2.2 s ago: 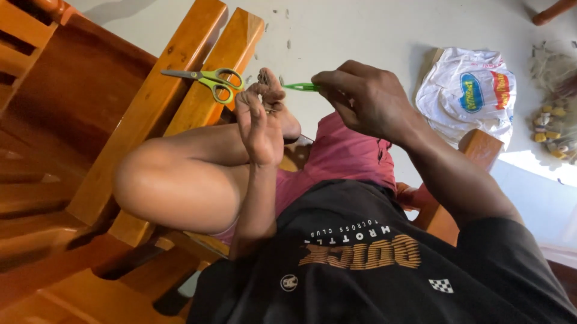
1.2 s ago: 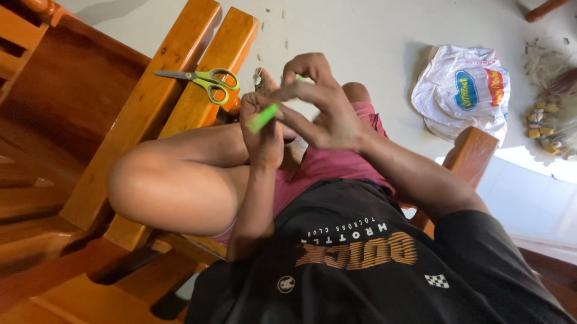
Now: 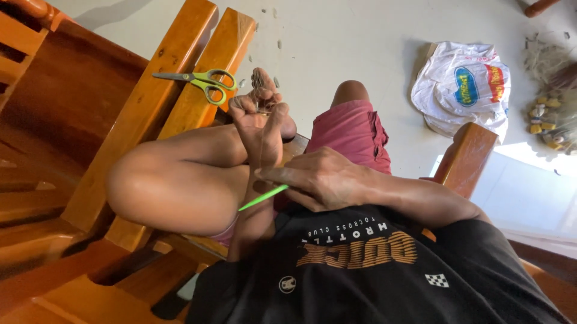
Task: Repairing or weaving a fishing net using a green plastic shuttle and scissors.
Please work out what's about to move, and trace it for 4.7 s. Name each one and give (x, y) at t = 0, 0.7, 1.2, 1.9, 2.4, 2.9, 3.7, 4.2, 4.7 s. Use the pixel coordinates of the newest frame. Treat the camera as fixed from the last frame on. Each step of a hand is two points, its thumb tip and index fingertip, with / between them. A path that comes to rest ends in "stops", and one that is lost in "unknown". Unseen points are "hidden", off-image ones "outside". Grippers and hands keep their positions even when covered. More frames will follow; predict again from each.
green plastic netting shuttle: (281, 189) (284, 215) (304, 210) (313, 203) (309, 227) (369, 168) (334, 90) (310, 97) (269, 99)
left hand: (284, 103)/(252, 109) (283, 101)/(261, 110) (289, 108)/(265, 114) (289, 114)/(265, 119) (296, 115)/(271, 119) (290, 110)/(277, 124) (249, 106)/(256, 113) (254, 102)/(263, 112) (263, 100)/(272, 97)
right hand: (284, 189)/(264, 179) (287, 210)/(266, 204) (305, 215)/(302, 218) (311, 218)/(318, 221) (311, 225)/(313, 227) (328, 170)/(315, 167) (309, 93)/(308, 85) (302, 93)/(302, 92) (272, 105)/(261, 87)

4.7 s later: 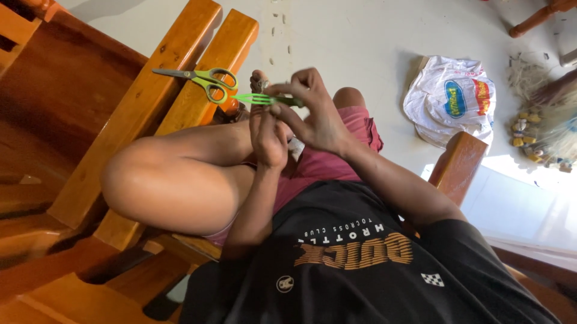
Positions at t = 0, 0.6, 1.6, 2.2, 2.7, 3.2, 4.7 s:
green plastic netting shuttle: (275, 100) (303, 27) (295, 81) (301, 80) (328, 72) (395, 180) (330, 186)
clear fishing net with sinkers: (260, 90) (259, 96) (259, 98) (261, 97) (260, 96) (264, 95) (248, 93)
left hand: (267, 101)/(276, 99) (300, 103)/(272, 107) (286, 107)/(271, 116) (289, 109)/(271, 117) (286, 109)/(274, 116) (288, 108)/(279, 116) (270, 100)/(252, 108)
right hand: (277, 106)/(267, 88) (325, 22)/(309, 13) (286, 93)/(288, 86) (287, 80)/(295, 80) (307, 76)/(317, 74) (370, 172)/(361, 179) (326, 195)/(316, 190)

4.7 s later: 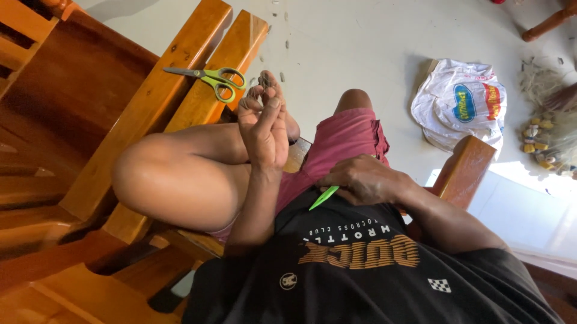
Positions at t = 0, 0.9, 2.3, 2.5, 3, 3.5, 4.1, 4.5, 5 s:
green plastic netting shuttle: (335, 187) (344, 113) (335, 109) (334, 110) (336, 109) (327, 107) (349, 199) (317, 198) (344, 99)
clear fishing net with sinkers: (257, 93) (276, 98) (285, 103) (285, 104) (284, 102) (286, 97) (285, 94) (268, 88) (260, 93)
left hand: (278, 100)/(260, 107) (282, 111)/(285, 113) (289, 112)/(287, 90) (293, 112)/(282, 87) (292, 113)/(279, 79) (308, 123)/(292, 96) (305, 124)/(304, 116) (269, 112)/(259, 101) (283, 116)/(269, 107)
right hand: (331, 195)/(321, 190) (337, 114)/(334, 98) (327, 110)/(328, 104) (326, 110)/(327, 105) (327, 110)/(327, 102) (325, 116)/(323, 81) (328, 212)/(330, 205) (319, 187)/(313, 181) (338, 106)/(321, 95)

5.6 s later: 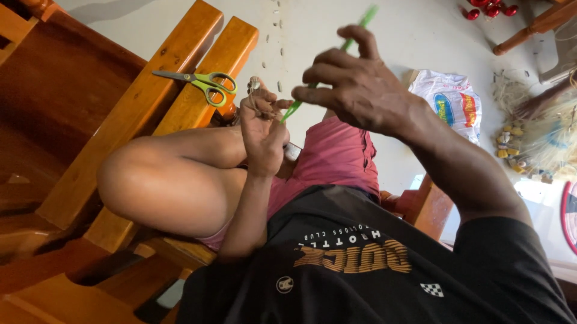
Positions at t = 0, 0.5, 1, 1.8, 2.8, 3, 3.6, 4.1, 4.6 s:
green plastic netting shuttle: (326, 67) (330, 170) (373, 249) (373, 200) (371, 201) (352, 212) (336, 194) (333, 95) (319, 96)
clear fishing net with sinkers: (256, 97) (264, 97) (265, 99) (264, 101) (265, 101) (263, 100) (260, 98) (266, 102) (271, 101)
left hand: (282, 119)/(269, 112) (285, 124)/(273, 112) (289, 125)/(276, 121) (284, 125)/(272, 123) (279, 124)/(267, 117) (284, 117)/(268, 118) (291, 123)/(267, 110) (273, 135)/(273, 117) (249, 115)/(260, 82)
right hand: (312, 90)/(297, 94) (344, 190)/(316, 180) (360, 243)/(358, 247) (362, 207)/(348, 211) (361, 207)/(350, 212) (340, 216)/(328, 220) (339, 210)/(318, 187) (312, 99)/(314, 90) (306, 107)/(306, 88)

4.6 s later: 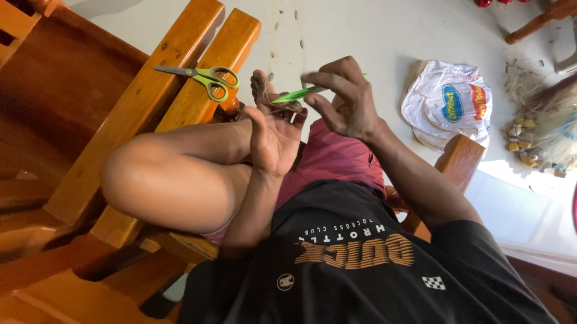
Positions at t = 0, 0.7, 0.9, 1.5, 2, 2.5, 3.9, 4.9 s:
green plastic netting shuttle: (318, 88) (393, 170) (348, 112) (450, 106) (408, 171) (344, 85) (317, 90) (298, 39)
clear fishing net with sinkers: (270, 94) (264, 90) (266, 92) (261, 93) (260, 95) (257, 94) (260, 97) (263, 97)
left hand: (247, 109)/(259, 74) (262, 105)/(269, 83) (279, 111)/(277, 95) (279, 111)/(270, 106) (291, 116)/(271, 109) (258, 103)/(259, 99) (277, 111)/(273, 112) (276, 114)/(279, 120)
right hand: (306, 99)/(305, 80) (361, 167)/(352, 148) (330, 123)/(330, 106) (420, 113)/(405, 114) (396, 174)/(382, 168) (319, 93)/(318, 82) (326, 89)/(317, 86) (322, 11)/outside

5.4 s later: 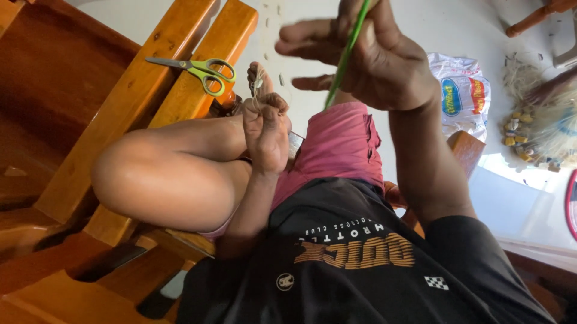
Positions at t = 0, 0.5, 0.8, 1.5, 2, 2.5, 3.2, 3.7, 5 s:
green plastic netting shuttle: (348, 50) (528, 69) (404, 138) (378, 201) (343, 49) (330, 49) (323, 52) (322, 52) (354, 104)
clear fishing net with sinkers: (258, 93) (256, 90) (255, 90) (251, 90) (251, 87) (249, 88) (250, 88) (252, 89) (232, 79)
left hand: (272, 112)/(269, 113) (262, 108)/(259, 113) (260, 107)/(256, 112) (255, 103)/(251, 105) (256, 104)/(263, 100) (259, 106)/(263, 102) (260, 106)/(265, 104) (262, 108)/(267, 105) (232, 96)/(232, 90)
right hand: (357, 45)/(345, 36) (518, 75)/(478, 77) (387, 154)/(385, 126) (363, 205)/(334, 190) (298, 79)/(303, 67) (292, 86)/(298, 75) (286, 87)/(296, 77) (287, 87)/(300, 76) (335, 121)/(339, 125)

